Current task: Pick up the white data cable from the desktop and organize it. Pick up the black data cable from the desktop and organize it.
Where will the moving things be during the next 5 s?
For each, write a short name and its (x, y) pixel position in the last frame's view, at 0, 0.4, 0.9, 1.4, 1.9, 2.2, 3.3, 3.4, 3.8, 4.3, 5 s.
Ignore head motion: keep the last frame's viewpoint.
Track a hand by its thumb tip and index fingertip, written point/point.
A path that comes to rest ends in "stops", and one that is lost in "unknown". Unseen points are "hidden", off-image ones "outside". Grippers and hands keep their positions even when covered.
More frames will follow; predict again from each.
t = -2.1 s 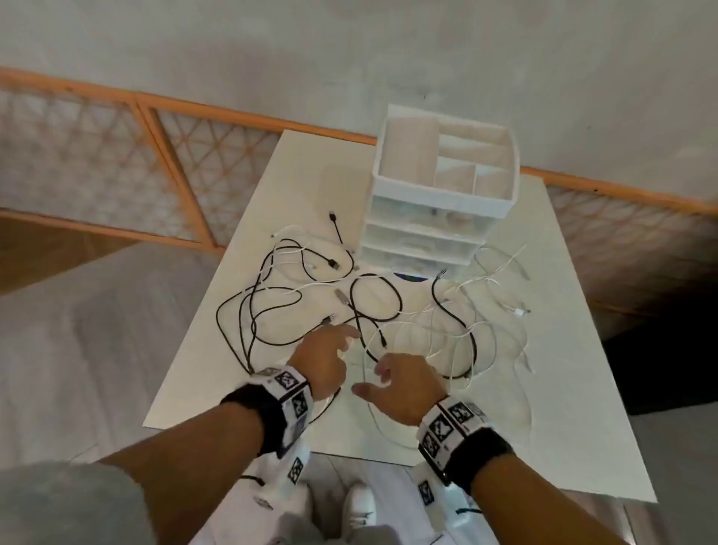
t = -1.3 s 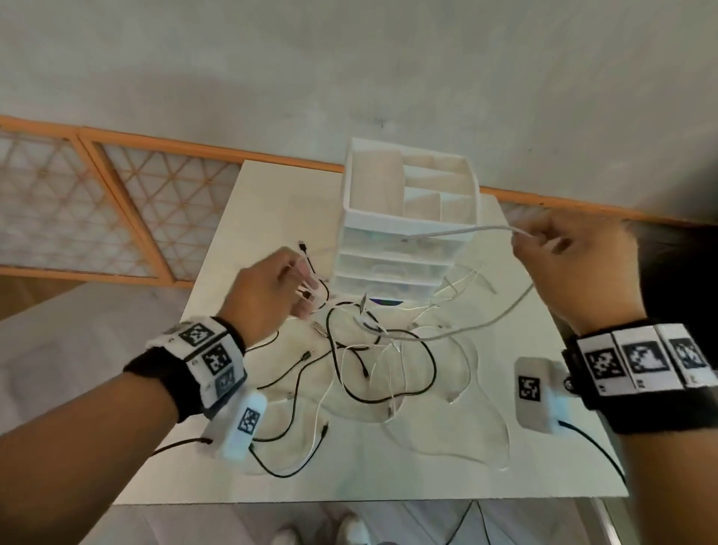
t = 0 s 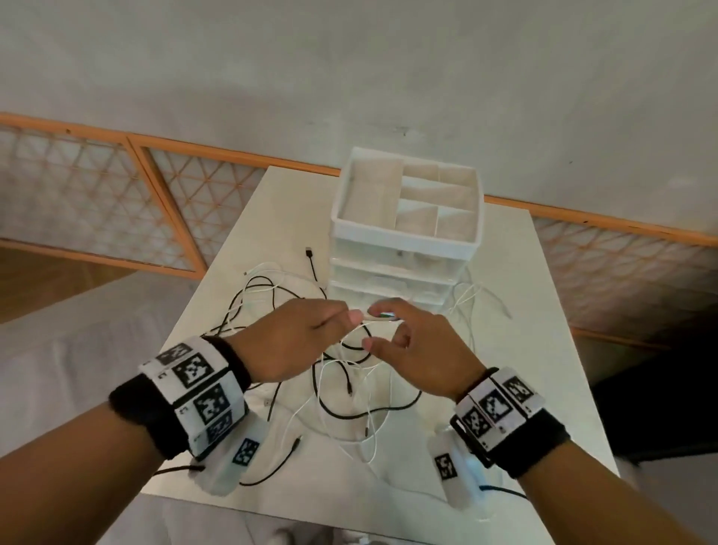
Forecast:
white data cable: (376, 323) (339, 356) (331, 340) (376, 279) (403, 277) (405, 263) (384, 320) (384, 318) (387, 359) (362, 350) (379, 355)
thick black data cable: (359, 414) (359, 414) (359, 414) (359, 414) (359, 414) (359, 414) (359, 414) (359, 414) (359, 414) (363, 401) (422, 279)
left hand: (359, 311)/(325, 338) (247, 388)/(249, 391) (253, 304)/(243, 325) (320, 310)/(318, 339) (271, 310)/(259, 341) (263, 293)/(251, 326) (374, 294)/(368, 327) (390, 288)/(378, 326) (275, 399)/(260, 411) (312, 315)/(313, 333) (312, 295)/(305, 330)
right hand: (367, 341)/(367, 322) (402, 362)/(423, 301) (365, 420)/(385, 397) (461, 210)/(455, 192) (538, 221)/(548, 193) (559, 200)/(555, 177) (373, 321)/(377, 265) (352, 336)/(360, 335) (488, 303)/(500, 263) (406, 353)/(399, 320) (532, 235)/(538, 224)

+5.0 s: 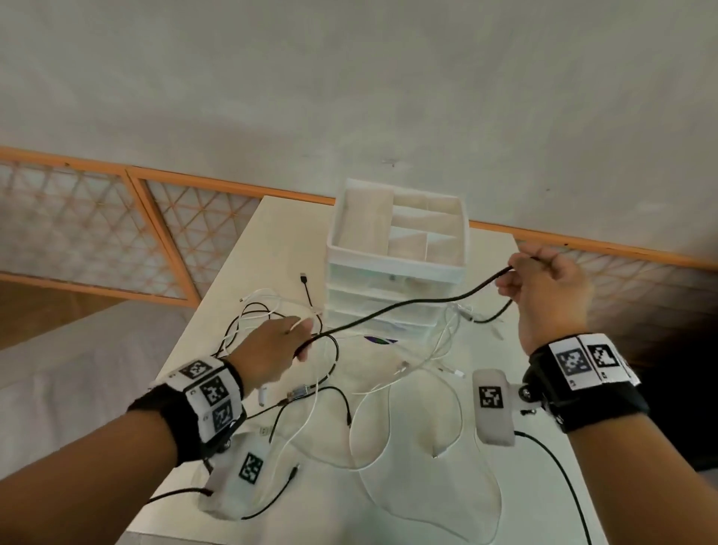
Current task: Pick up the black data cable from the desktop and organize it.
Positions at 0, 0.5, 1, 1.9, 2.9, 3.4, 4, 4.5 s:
white data cable: (376, 376) (392, 374) (406, 363) (404, 332) (405, 266) (435, 272) (408, 300) (393, 337)
thick black data cable: (415, 301) (409, 257) (462, 272) (475, 244) (406, 266) (436, 248) (412, 308) (419, 354)
left hand: (310, 319)/(304, 354) (368, 262)/(371, 288) (337, 313)/(327, 338) (338, 280)/(327, 309) (361, 184)/(365, 229) (318, 296)/(316, 322) (398, 287)/(399, 311) (309, 363)/(318, 375)
right hand: (514, 258)/(519, 248) (426, 290)/(426, 254) (540, 204)/(527, 226) (540, 164)/(532, 171) (447, 325)/(471, 342) (505, 183)/(519, 186) (394, 327)/(396, 313) (378, 399)/(376, 381)

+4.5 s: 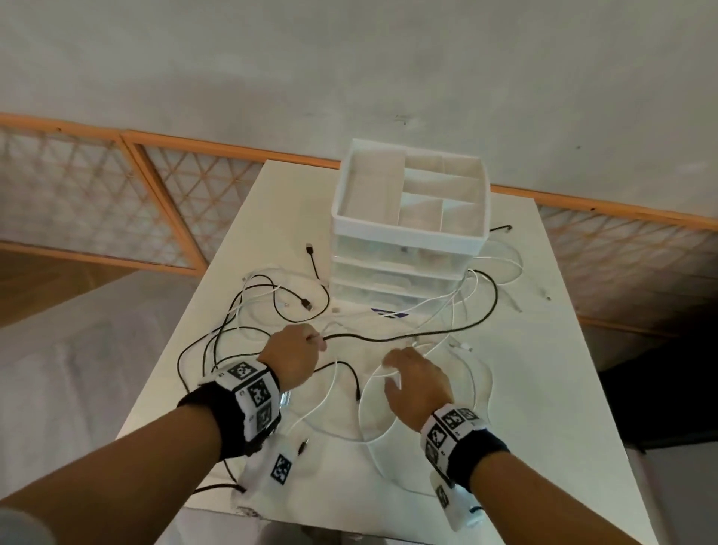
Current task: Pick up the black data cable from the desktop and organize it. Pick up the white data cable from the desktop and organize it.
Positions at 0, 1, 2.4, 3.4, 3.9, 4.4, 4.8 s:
white data cable: (404, 314) (394, 268) (398, 321) (407, 338) (427, 332) (434, 340) (426, 293)
thick black data cable: (432, 333) (417, 284) (398, 329) (418, 339) (444, 339) (440, 354) (440, 327)
white data cable: (393, 481) (393, 481) (393, 481) (393, 481) (412, 379) (510, 307) (568, 304)
left hand: (315, 341)/(325, 352) (384, 280)/(369, 300) (333, 236)/(340, 268) (318, 352)/(310, 365) (386, 341)/(380, 340) (405, 327)/(396, 338) (363, 258)/(343, 275)
right hand: (388, 376)/(385, 358) (425, 275)/(425, 281) (540, 231)/(527, 224) (366, 419)/(384, 418) (403, 380)/(399, 378) (446, 283)/(437, 286) (518, 288)/(517, 295)

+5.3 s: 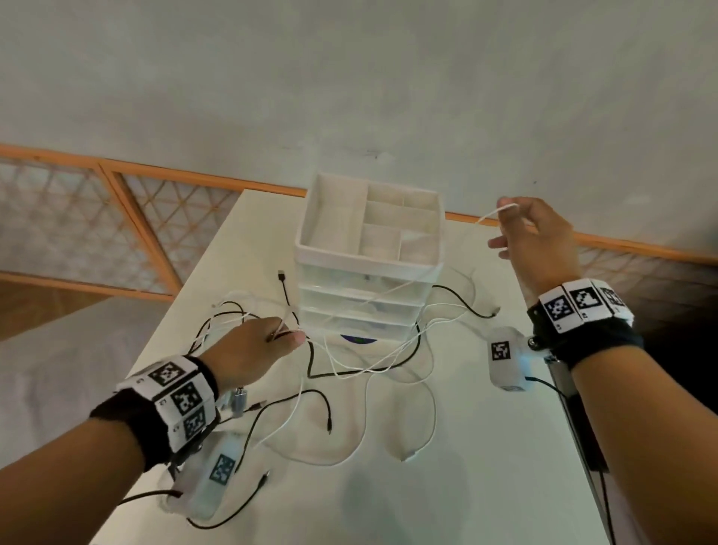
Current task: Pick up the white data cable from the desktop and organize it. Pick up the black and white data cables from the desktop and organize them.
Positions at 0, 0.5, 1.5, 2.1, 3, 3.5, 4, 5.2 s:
white data cable: (370, 365) (349, 359) hidden hidden hidden hidden hidden hidden
thick black data cable: (381, 370) (337, 360) (331, 365) (341, 362) (336, 309) (315, 324) (372, 251) (422, 321)
white data cable: (432, 253) (259, 313) hidden hidden hidden hidden hidden hidden
white data cable: (292, 410) (292, 410) (258, 389) (273, 399) (265, 318) (282, 343) hidden hidden
left hand: (303, 332)/(275, 350) (319, 351)/(307, 359) (217, 477)/(219, 451) (220, 448)/(231, 423) (264, 323)/(269, 321) (332, 263)/(345, 265) (295, 156)/(277, 224) (382, 363)/(363, 382)
right hand: (503, 199)/(495, 204) (333, 369)/(339, 286) (330, 379)/(331, 385) (339, 372)/(324, 382) (330, 314)/(318, 342) (317, 327)/(305, 342) (402, 322)/(408, 332) (429, 245)/(426, 256)

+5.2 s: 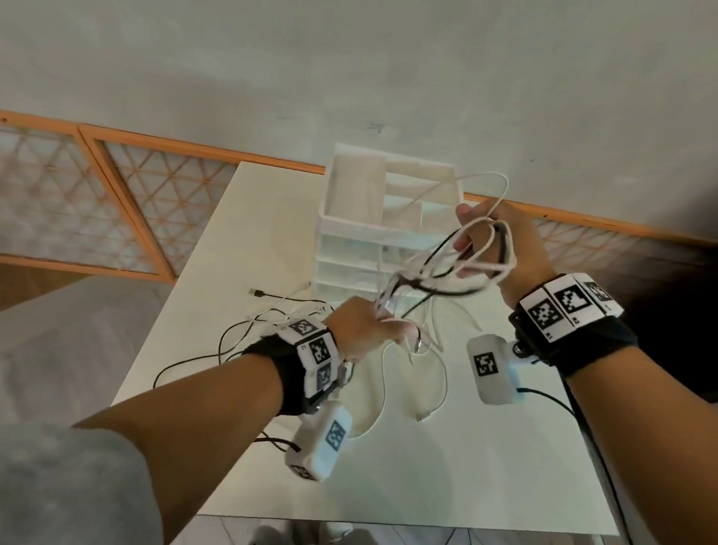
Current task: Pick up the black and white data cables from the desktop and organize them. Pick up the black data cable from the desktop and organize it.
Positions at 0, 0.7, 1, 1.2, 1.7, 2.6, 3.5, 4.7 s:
thick black data cable: (454, 287) (439, 244) (407, 223) (398, 260) (436, 234) (437, 219) (421, 269) (366, 308)
left hand: (414, 327)/(395, 346) (329, 240)/(318, 255) (300, 182)/(297, 201) (299, 198)/(296, 214) (318, 178)/(301, 224) (311, 224)/(291, 258) (342, 229)/(349, 255) (279, 333)/(279, 341)
right hand: (461, 214)/(458, 224) (566, 146)/(561, 168) (507, 246)/(514, 259) (501, 300)/(499, 305) (566, 167)/(576, 150) (517, 110)/(507, 108) (506, 232)/(487, 211) (299, 385)/(307, 364)

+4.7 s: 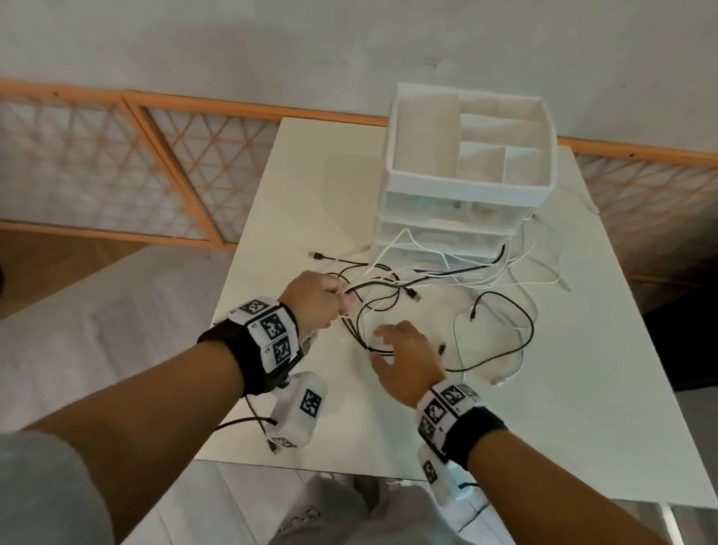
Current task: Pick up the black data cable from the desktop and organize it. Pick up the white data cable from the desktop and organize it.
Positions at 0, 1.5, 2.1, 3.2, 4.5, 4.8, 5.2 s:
thick black data cable: (443, 273) (443, 271) (475, 259) (471, 267) (478, 295) (467, 295) (464, 276)
thin black data cable: (370, 343) (458, 203) (467, 230) (526, 174) (484, 303) (491, 309) (513, 310)
flat white data cable: (460, 348) (460, 348) (460, 348) (460, 348) (460, 348) (425, 389) (494, 260)
left hand: (350, 301)/(352, 310) (356, 243)/(358, 245) (468, 218)/(471, 219) (422, 207)/(398, 230) (365, 289)/(357, 308) (381, 298)/(374, 315) (410, 241)/(406, 260)
right hand: (370, 351)/(375, 330) (610, 166)/(587, 165) (511, 240)/(498, 242) (641, 120)/(633, 138) (442, 348)/(439, 337) (415, 394)/(417, 392) (532, 177)/(530, 181)

